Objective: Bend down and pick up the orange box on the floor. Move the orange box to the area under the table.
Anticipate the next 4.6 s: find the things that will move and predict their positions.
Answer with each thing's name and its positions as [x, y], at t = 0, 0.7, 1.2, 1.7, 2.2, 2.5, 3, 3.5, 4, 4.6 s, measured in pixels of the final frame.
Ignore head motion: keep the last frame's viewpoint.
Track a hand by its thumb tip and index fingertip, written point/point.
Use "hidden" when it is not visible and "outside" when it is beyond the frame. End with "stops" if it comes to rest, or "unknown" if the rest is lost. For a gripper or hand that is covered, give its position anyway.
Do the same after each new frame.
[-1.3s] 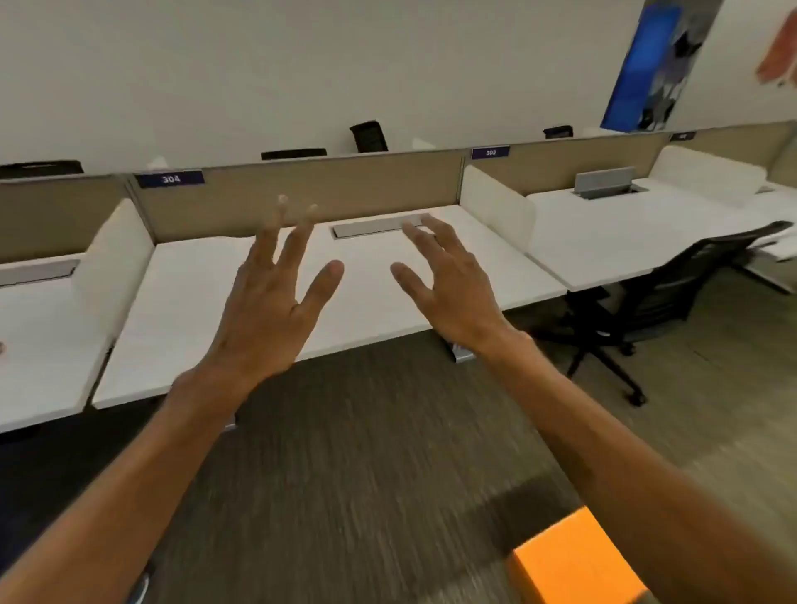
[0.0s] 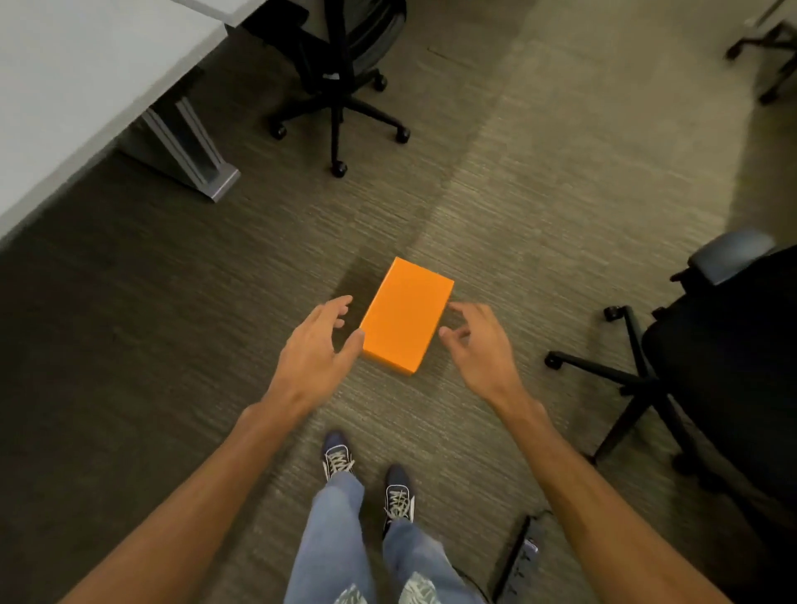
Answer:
orange box: [406, 315] [406, 315] [406, 310] [402, 309] [343, 301] [291, 313] [188, 376] [106, 420] [58, 430] [33, 444]
left hand: [359, 329]/[348, 295] [375, 318]/[365, 296] [380, 338]/[362, 318] [372, 338]/[359, 329] [332, 341]/[314, 339] [290, 357]/[269, 361] [196, 426]/[176, 438] [112, 471]/[99, 483] [75, 477]/[65, 487] [39, 491]/[30, 492]
right hand: [442, 329]/[450, 305] [407, 332]/[421, 322] [409, 342]/[436, 344] [405, 347]/[423, 343] [371, 327]/[383, 315] [332, 331]/[334, 316] [236, 374]/[239, 355] [151, 412]/[144, 402] [97, 416]/[102, 401] [73, 429]/[77, 414]

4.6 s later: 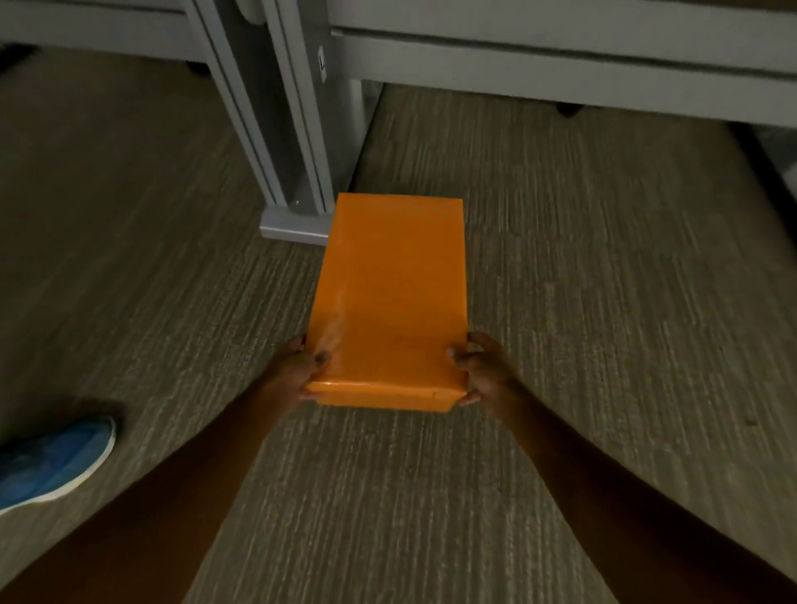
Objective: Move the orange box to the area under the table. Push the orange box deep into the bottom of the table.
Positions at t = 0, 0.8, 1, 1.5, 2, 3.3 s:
orange box: [392, 299] [380, 283] [381, 281] [385, 243] [387, 218] [388, 201]
left hand: [329, 357]/[321, 337] [332, 358]/[319, 310] [319, 337]/[320, 303] [328, 281]/[337, 272] [335, 244]/[337, 228] [352, 243]/[347, 205]
right hand: [445, 349]/[460, 335] [405, 372]/[416, 323] [425, 356]/[418, 315] [428, 298]/[419, 265] [428, 261]/[422, 235] [412, 252]/[420, 219]

